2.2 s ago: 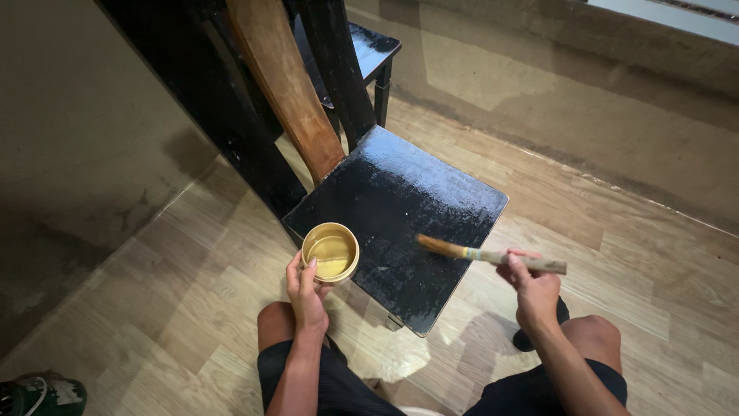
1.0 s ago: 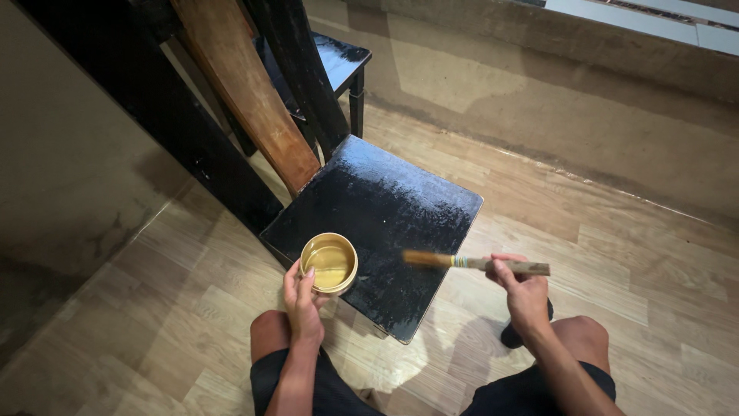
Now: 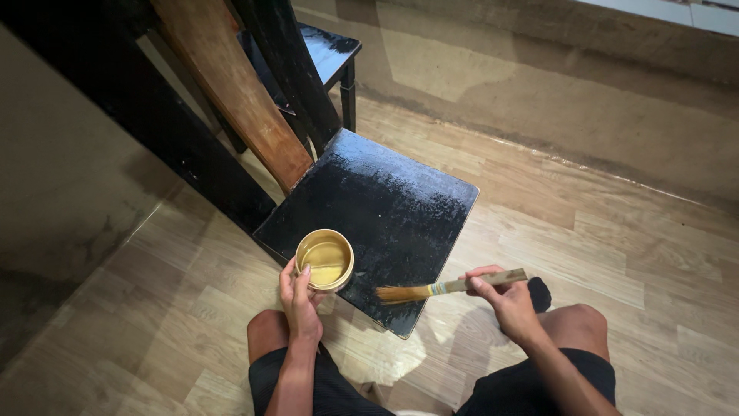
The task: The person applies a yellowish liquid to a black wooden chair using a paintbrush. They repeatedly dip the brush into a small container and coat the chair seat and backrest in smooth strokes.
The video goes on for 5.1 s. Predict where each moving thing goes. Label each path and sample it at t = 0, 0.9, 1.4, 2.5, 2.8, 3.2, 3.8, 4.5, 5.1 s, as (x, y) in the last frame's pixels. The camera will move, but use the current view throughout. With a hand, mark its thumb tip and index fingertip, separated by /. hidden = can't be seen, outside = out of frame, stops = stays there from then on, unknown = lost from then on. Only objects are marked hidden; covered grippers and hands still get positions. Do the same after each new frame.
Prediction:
small round tan container: (324, 260) (324, 264) (323, 264) (328, 261) (326, 263) (326, 262) (325, 264) (335, 270) (349, 274)
wooden-handled paintbrush: (451, 287) (485, 267) (499, 240) (467, 266) (488, 233) (485, 226) (475, 249) (466, 266) (403, 280)
left hand: (304, 268)/(300, 255) (304, 273)/(300, 258) (304, 274)/(300, 259) (309, 270)/(306, 256) (306, 272)/(302, 257) (306, 272)/(301, 259) (304, 273)/(299, 259) (313, 279)/(306, 265) (330, 278)/(320, 262)
right hand: (475, 281)/(470, 276) (508, 268)/(504, 265) (520, 241)/(519, 235) (490, 263)/(487, 258) (509, 232)/(507, 227) (505, 230)/(502, 224) (494, 255)/(492, 248) (493, 273)/(490, 263) (413, 285)/(408, 274)

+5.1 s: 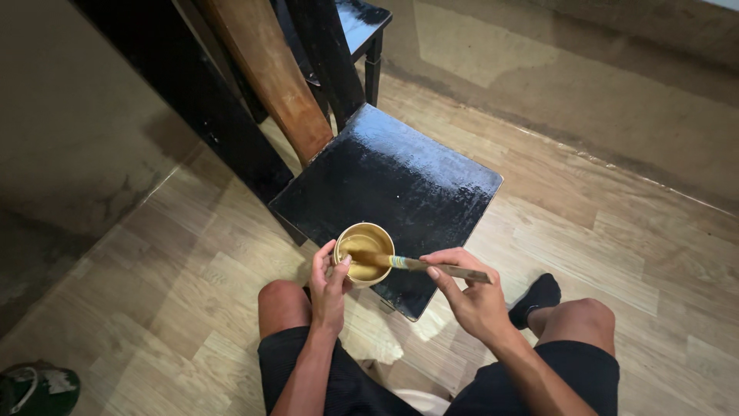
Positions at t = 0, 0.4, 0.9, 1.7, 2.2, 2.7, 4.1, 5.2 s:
small round tan container: (364, 254) (355, 249) (349, 249) (349, 254) (359, 264) (353, 263) (364, 262) (366, 262)
wooden-handled paintbrush: (420, 266) (495, 259) (497, 273) (498, 285) (507, 293) (514, 282) (498, 296) (490, 276)
left hand: (345, 257)/(335, 240) (335, 255)/(325, 239) (328, 255)/(322, 240) (330, 261)/(321, 245) (339, 271)/(331, 254) (334, 271)/(325, 255) (343, 268)/(335, 252) (345, 269)/(338, 252)
right hand: (430, 272)/(426, 261) (524, 262)/(521, 256) (518, 281)/(515, 273) (521, 287)/(518, 281) (531, 294)/(528, 288) (534, 287)/(533, 281) (521, 294)/(517, 290) (514, 280)/(512, 273)

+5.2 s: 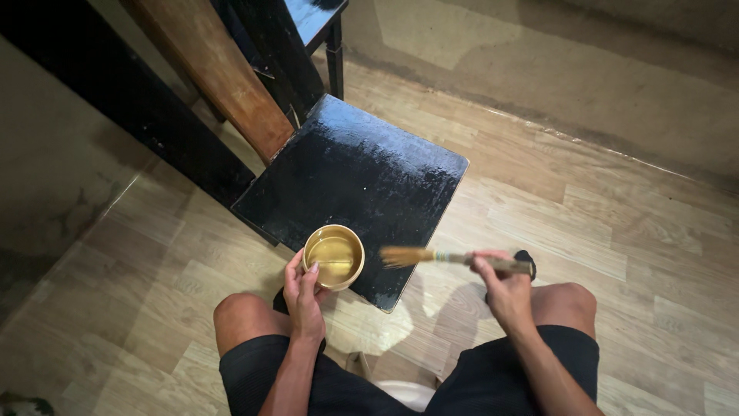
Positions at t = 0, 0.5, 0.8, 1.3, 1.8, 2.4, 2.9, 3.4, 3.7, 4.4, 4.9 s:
small round tan container: (334, 257) (339, 255) (339, 254) (337, 252) (336, 251) (333, 250) (331, 249) (331, 247) (331, 247) (327, 244) (324, 244)
wooden-handled paintbrush: (457, 259) (478, 226) (497, 210) (513, 202) (503, 204) (507, 182) (480, 201) (480, 185) (457, 217) (445, 222) (460, 185)
left hand: (312, 265)/(306, 249) (319, 261)/(313, 245) (319, 260)/(313, 245) (318, 259)/(313, 245) (318, 258)/(312, 245) (314, 256)/(309, 244) (312, 257)/(307, 244) (312, 255)/(306, 243) (312, 254)/(307, 242) (307, 252)/(302, 241) (303, 252)/(298, 239)
right hand: (480, 261)/(478, 254) (500, 231)/(500, 224) (517, 216)/(518, 210) (531, 208)/(533, 203) (523, 209)/(523, 204) (521, 188)/(522, 180) (500, 201)/(495, 195) (492, 186)/(490, 181) (475, 216)/(470, 210) (461, 223)/(456, 216) (467, 186)/(464, 181)

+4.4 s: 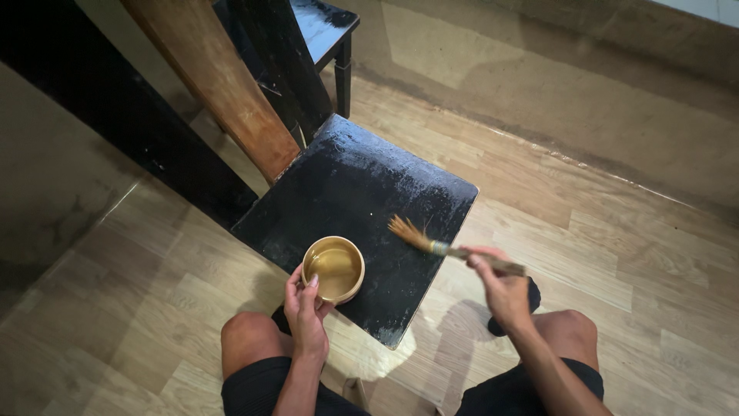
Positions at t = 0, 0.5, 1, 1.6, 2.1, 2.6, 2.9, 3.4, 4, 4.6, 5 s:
small round tan container: (334, 269) (330, 269) (325, 268) (317, 269) (315, 271) (314, 269) (312, 269) (312, 268) (296, 276) stops
wooden-handled paintbrush: (457, 252) (473, 213) (464, 245) (424, 280) (468, 236) (486, 207) (447, 214) (440, 258) (412, 298) (417, 301) (416, 293)
left hand: (313, 278)/(307, 265) (308, 278)/(303, 263) (303, 280)/(299, 265) (294, 280)/(290, 265) (292, 282)/(288, 266) (290, 280)/(287, 266) (288, 281)/(285, 267) (288, 280)/(285, 265) (273, 291)/(268, 275) stops
right hand: (475, 254)/(470, 246) (481, 214)/(477, 208) (487, 252)/(480, 245) (438, 288)/(431, 276) (481, 243)/(476, 235) (500, 211)/(498, 203) (459, 215)/(453, 209) (461, 266)/(456, 256) (429, 308)/(419, 299) (436, 307)/(427, 298) (436, 301)/(428, 291)

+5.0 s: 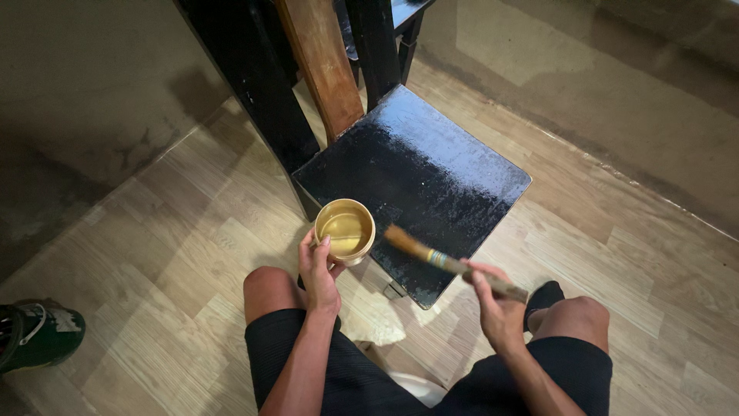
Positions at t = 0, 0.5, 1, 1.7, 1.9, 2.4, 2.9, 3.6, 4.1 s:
small round tan container: (344, 231) (352, 232) (361, 234) (361, 234) (346, 232) (335, 235) (333, 234) (337, 232) (340, 229)
wooden-handled paintbrush: (456, 266) (484, 246) (491, 247) (450, 244) (472, 247) (475, 243) (448, 241) (456, 224) (441, 247)
left hand: (324, 240)/(319, 226) (331, 239)/(325, 224) (341, 239)/(334, 225) (342, 240)/(333, 223) (327, 240)/(318, 228) (315, 245)/(309, 231) (312, 244)/(306, 231) (316, 241)/(311, 227) (320, 238)/(314, 225)
right hand: (476, 276)/(468, 266) (500, 254)/(496, 241) (517, 254)/(511, 244) (477, 247)/(468, 238) (504, 255)/(495, 245) (495, 251)/(490, 242) (469, 251)/(464, 243) (478, 234)/(473, 227) (464, 250)/(457, 242)

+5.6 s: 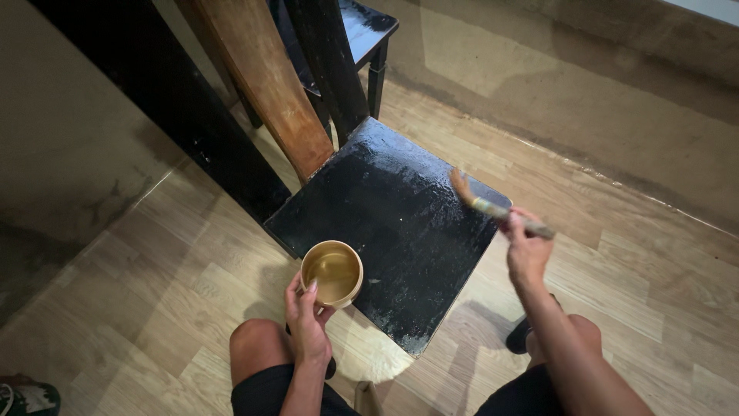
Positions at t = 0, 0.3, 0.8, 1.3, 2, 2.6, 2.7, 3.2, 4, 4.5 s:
small round tan container: (331, 274) (331, 273) (332, 272) (332, 269) (330, 269) (330, 269) (329, 268) (327, 269) (316, 265) (304, 270)
wooden-handled paintbrush: (500, 213) (507, 208) (506, 200) (478, 206) (498, 200) (473, 214) (494, 198) (452, 223) (446, 231) (412, 274)
left hand: (312, 286)/(304, 270) (310, 285)/(304, 270) (312, 284)/(305, 270) (311, 280)/(304, 267) (309, 279)/(303, 268) (309, 278)/(303, 267) (308, 279)/(303, 268) (306, 280)/(299, 268) (295, 280)/(290, 269) (283, 286)/(279, 274)
right hand: (514, 215)/(510, 210) (524, 212)/(521, 207) (524, 203)/(520, 197) (500, 211)/(494, 203) (516, 208)/(512, 199) (497, 217)/(492, 209) (512, 203)/(508, 194) (472, 222)/(464, 215) (471, 238)/(463, 230) (429, 282)/(422, 273)

